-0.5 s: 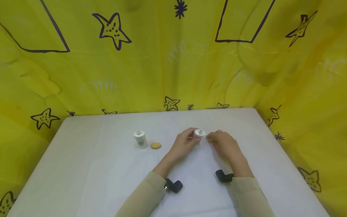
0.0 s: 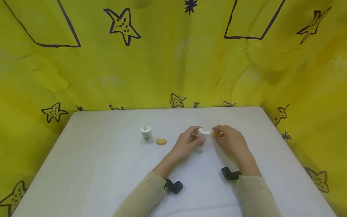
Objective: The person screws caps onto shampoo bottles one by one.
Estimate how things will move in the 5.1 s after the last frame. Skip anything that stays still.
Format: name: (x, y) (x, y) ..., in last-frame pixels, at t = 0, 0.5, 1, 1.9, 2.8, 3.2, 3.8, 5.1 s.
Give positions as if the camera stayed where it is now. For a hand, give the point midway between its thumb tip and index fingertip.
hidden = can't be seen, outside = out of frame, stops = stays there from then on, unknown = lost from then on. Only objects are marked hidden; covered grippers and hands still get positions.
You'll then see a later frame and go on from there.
white shampoo bottle with purple label: (202, 138) (181, 143) (177, 145) (182, 150) (180, 151) stops
orange bottle cap: (216, 133) (207, 130) (194, 130) (189, 137) (187, 139) (185, 140) stops
left hand: (205, 135) (185, 140) (182, 141) (186, 148) stops
right hand: (218, 133) (209, 130) (198, 131) (193, 138) (192, 142) (191, 143) (192, 142) (192, 146)

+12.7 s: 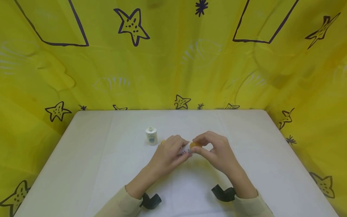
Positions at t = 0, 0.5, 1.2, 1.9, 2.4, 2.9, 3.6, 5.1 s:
white shampoo bottle with purple label: (184, 150) (183, 149) (184, 148) (193, 146) (206, 143) (215, 140) (220, 135) (221, 132)
orange bottle cap: (195, 145) (194, 144) (194, 141) (198, 136) (209, 132) (219, 130) (224, 126) (225, 124)
left hand: (192, 150) (191, 149) (191, 148) (197, 145) (209, 140) (218, 136) (223, 131) (208, 130)
right hand: (195, 147) (195, 145) (195, 143) (206, 141) (214, 145) (222, 140) (227, 135) (224, 139)

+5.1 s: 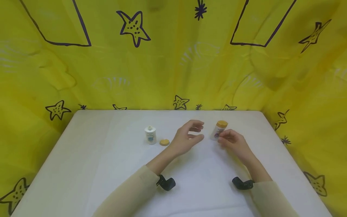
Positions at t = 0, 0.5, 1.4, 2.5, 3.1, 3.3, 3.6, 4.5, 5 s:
white shampoo bottle with teal label: (151, 135) (151, 135) (151, 135) (151, 135) (151, 136) (152, 136) (153, 136) (164, 136) (165, 141)
orange bottle cap: (164, 142) (164, 142) (164, 142) hidden (165, 146) (166, 144) (167, 143) (181, 133) (182, 134)
left hand: (206, 129) (176, 126) (143, 132) (153, 136) (154, 135) (155, 135) (155, 133) (167, 135) (170, 140)
right hand: (222, 138) (195, 140) (164, 146) (162, 148) (165, 147) (166, 145) (167, 142) (182, 134) (183, 134)

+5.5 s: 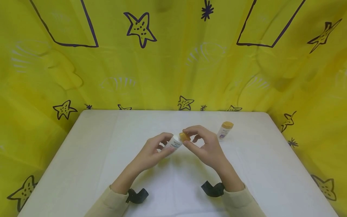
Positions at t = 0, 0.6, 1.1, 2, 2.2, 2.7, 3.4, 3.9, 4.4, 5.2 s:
right hand: (186, 138) (185, 140) (186, 140) (185, 141) (186, 142) (186, 142) (185, 142) (186, 145) (185, 142) (185, 142)

